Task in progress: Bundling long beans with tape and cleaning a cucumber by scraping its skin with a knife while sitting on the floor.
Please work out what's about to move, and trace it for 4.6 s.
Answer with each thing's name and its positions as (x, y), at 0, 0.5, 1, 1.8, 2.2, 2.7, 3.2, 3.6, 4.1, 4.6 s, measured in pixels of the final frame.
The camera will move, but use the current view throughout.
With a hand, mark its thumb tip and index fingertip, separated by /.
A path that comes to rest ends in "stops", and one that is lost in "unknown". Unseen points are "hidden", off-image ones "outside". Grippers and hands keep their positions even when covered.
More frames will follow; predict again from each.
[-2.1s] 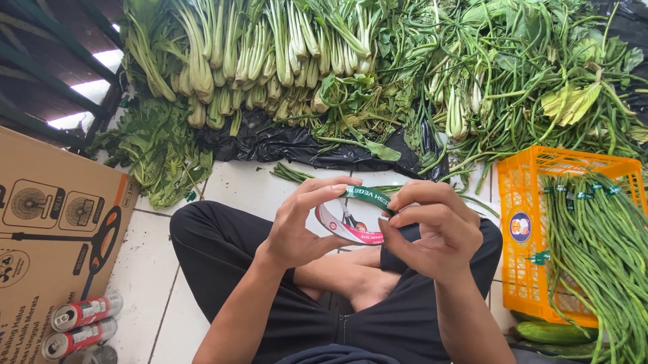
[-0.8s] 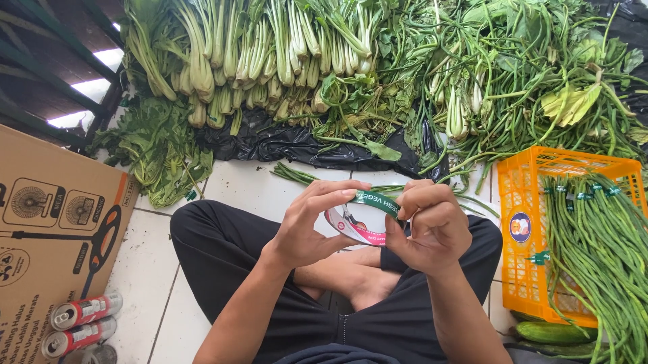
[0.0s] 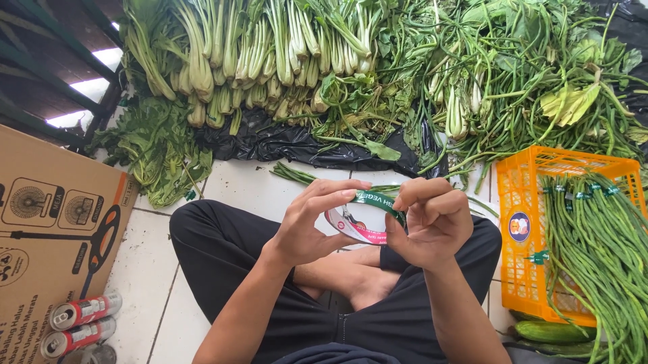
roll of green printed tape: (363, 216) (363, 216) (363, 216) (361, 208) (349, 184) (341, 180) (340, 180) (339, 180) stops
left hand: (368, 235)/(354, 194) (367, 232)/(352, 196) (367, 232)/(355, 200) (367, 228)/(353, 187) (370, 216)/(345, 153) (356, 202)/(345, 157) (356, 201)/(347, 159) (352, 199)/(349, 159) (353, 198)/(342, 154) (350, 193)/(344, 154)
right hand: (381, 208)/(430, 225) (378, 210)/(427, 221) (377, 208)/(424, 215) (376, 203)/(419, 207) (348, 207)/(376, 190) (372, 185)/(370, 172) (368, 177)/(365, 169) (368, 177)/(361, 167) (366, 170)/(360, 166) (365, 168)/(357, 159)

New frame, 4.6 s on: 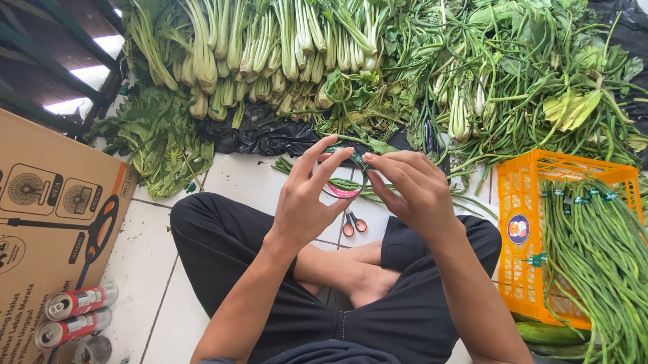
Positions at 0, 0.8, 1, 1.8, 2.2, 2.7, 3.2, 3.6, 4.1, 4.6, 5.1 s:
roll of green printed tape: (343, 173) (345, 174) (346, 176) (351, 182) (351, 180) (354, 186) (358, 195) (356, 194) (355, 196) stops
left hand: (356, 190)/(353, 150) (362, 196)/(350, 146) (363, 200)/(351, 150) (369, 202)/(362, 155) (370, 204)/(353, 160) (370, 209)/(363, 164) (371, 220)/(367, 169) (370, 217)/(367, 168) (368, 222)/(368, 171) (369, 206)/(369, 176) (366, 195)/(365, 178)
right hand: (374, 165)/(368, 155) (374, 168)/(370, 162) (364, 176)/(371, 155) (367, 169)/(369, 165) (378, 160)/(381, 161) (380, 148)/(384, 150) (378, 145)/(384, 149) (380, 139)/(383, 143) (371, 145)/(377, 148) (369, 147)/(375, 149) (366, 149)/(370, 150)

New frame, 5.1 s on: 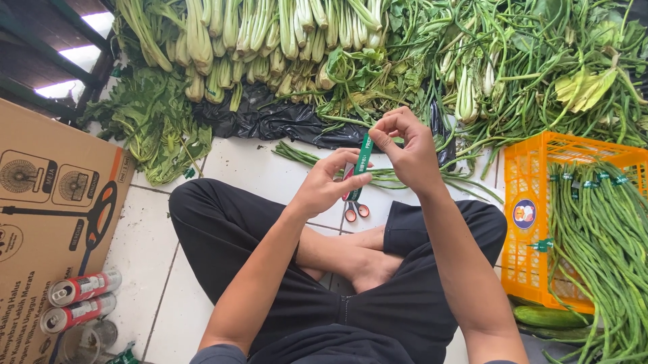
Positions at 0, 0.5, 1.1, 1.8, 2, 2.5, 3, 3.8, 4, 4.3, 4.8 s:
roll of green printed tape: (352, 182) (339, 181) (319, 172) (321, 177) (320, 179) (301, 154) (302, 157) (306, 158) stops
orange and black scissors: (355, 207) (355, 207) (355, 207) (355, 207) (355, 207) (348, 201) (358, 201) (363, 153) (353, 146) (343, 150) (333, 151)
left hand: (367, 179)/(367, 162) (354, 195)/(349, 160) (335, 184)/(327, 148) (337, 187)/(335, 156) (334, 182)/(332, 155) (321, 163)/(317, 139) (322, 167)/(318, 142) (322, 168)/(316, 139) (323, 170)/(318, 139) stops
right hand: (369, 131)/(373, 132) (373, 130)/(376, 132) (330, 152)/(330, 134) (325, 134)/(329, 136) (337, 132)/(335, 143) (358, 212)/(359, 200) (369, 210)/(359, 197) (378, 172)/(363, 148) (375, 161)/(360, 142) (360, 169)/(349, 148) (349, 166)/(337, 148)

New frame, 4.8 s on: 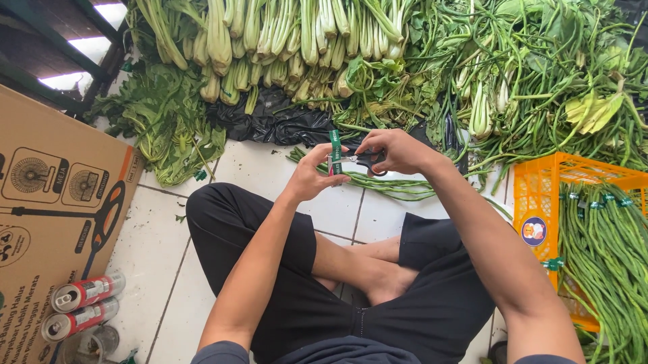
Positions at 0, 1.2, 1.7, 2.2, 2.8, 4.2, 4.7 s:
roll of green printed tape: (335, 168) (334, 175) (349, 190) (346, 193) (333, 201) stops
orange and black scissors: (358, 159) (356, 228) stops
bunch of long beans: (399, 188) (399, 188) (399, 188) (399, 188) (379, 181) (407, 191) (412, 200)
strip of green tape: hidden (335, 147) (358, 168) (360, 171) (362, 153) (348, 146) hidden
left hand: (350, 181)/(347, 150) (346, 193)/(346, 153) (349, 206)/(358, 177) (352, 212)/(356, 176) (303, 159)/(309, 149) (341, 162)/(345, 118) (362, 127)/(370, 151)
right hand: (372, 175)/(360, 156) (373, 236)/(366, 234) (365, 167)/(370, 149) (370, 165)/(372, 152) (370, 163)/(371, 149) (332, 158)/(342, 166) (341, 167)/(342, 138)

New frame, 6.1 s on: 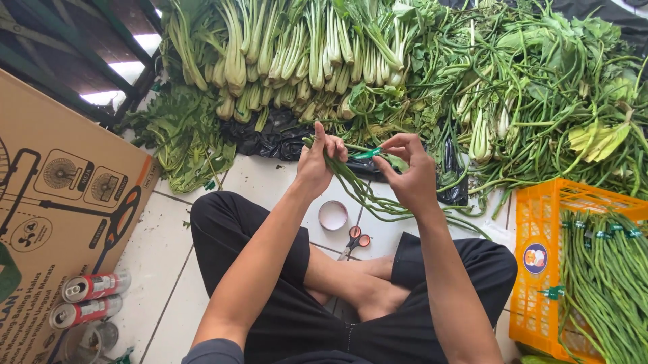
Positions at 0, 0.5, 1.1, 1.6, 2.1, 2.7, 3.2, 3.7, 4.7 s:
bunch of long beans: (377, 200) (366, 201) (356, 194) (349, 167) (346, 167) (376, 219) (378, 216) (377, 216) (398, 228)
strip of green tape: (366, 155) (341, 155) (338, 148) (339, 144) (345, 152) (356, 162) (362, 161) (358, 167) (365, 168)
left hand: (315, 122)/(329, 157) (311, 124)/(338, 143) (311, 125)/(339, 134) (303, 128)/(339, 126) (325, 129)/(355, 137) (346, 145)/(361, 152) (350, 148)/(361, 157) (355, 148)/(366, 164) (368, 145)/(370, 159)
right hand: (372, 160)/(387, 145) (339, 163)/(355, 144) (331, 160)/(350, 138) (329, 162)/(351, 130) (331, 163)/(342, 176) (341, 172)/(354, 195) (346, 172)/(361, 194) (347, 172)/(361, 194) (357, 180)/(360, 187)

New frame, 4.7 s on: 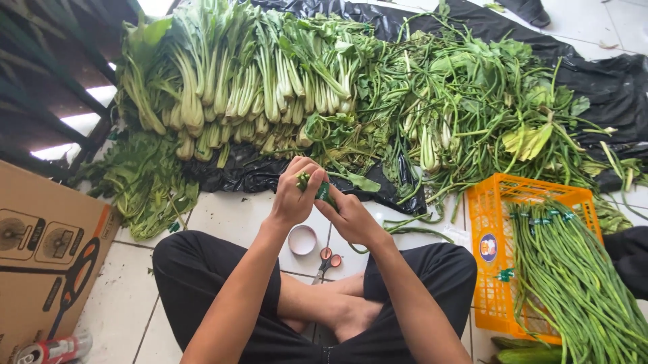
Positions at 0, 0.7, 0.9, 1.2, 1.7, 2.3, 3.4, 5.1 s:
bunch of long beans: (356, 243) (352, 241) (351, 240) (348, 234) (348, 236) (348, 232) (349, 240) outside
strip of green tape: (323, 191) (330, 195) (333, 196) (336, 197) (338, 196) (335, 187) (337, 186) hidden
left hand: (321, 170)/(326, 182) (332, 182)/(319, 186) (333, 194)/(321, 189) (332, 204)/(327, 192) (331, 202)/(321, 200) (331, 194)/(328, 195) (340, 193)/(327, 196) outside
right hand: (317, 203)/(322, 209) (320, 203)/(328, 216) (327, 200)/(336, 221) (334, 198)/(341, 224) (339, 201)/(339, 221) (345, 188)/(345, 208) (330, 196)/(335, 197) outside

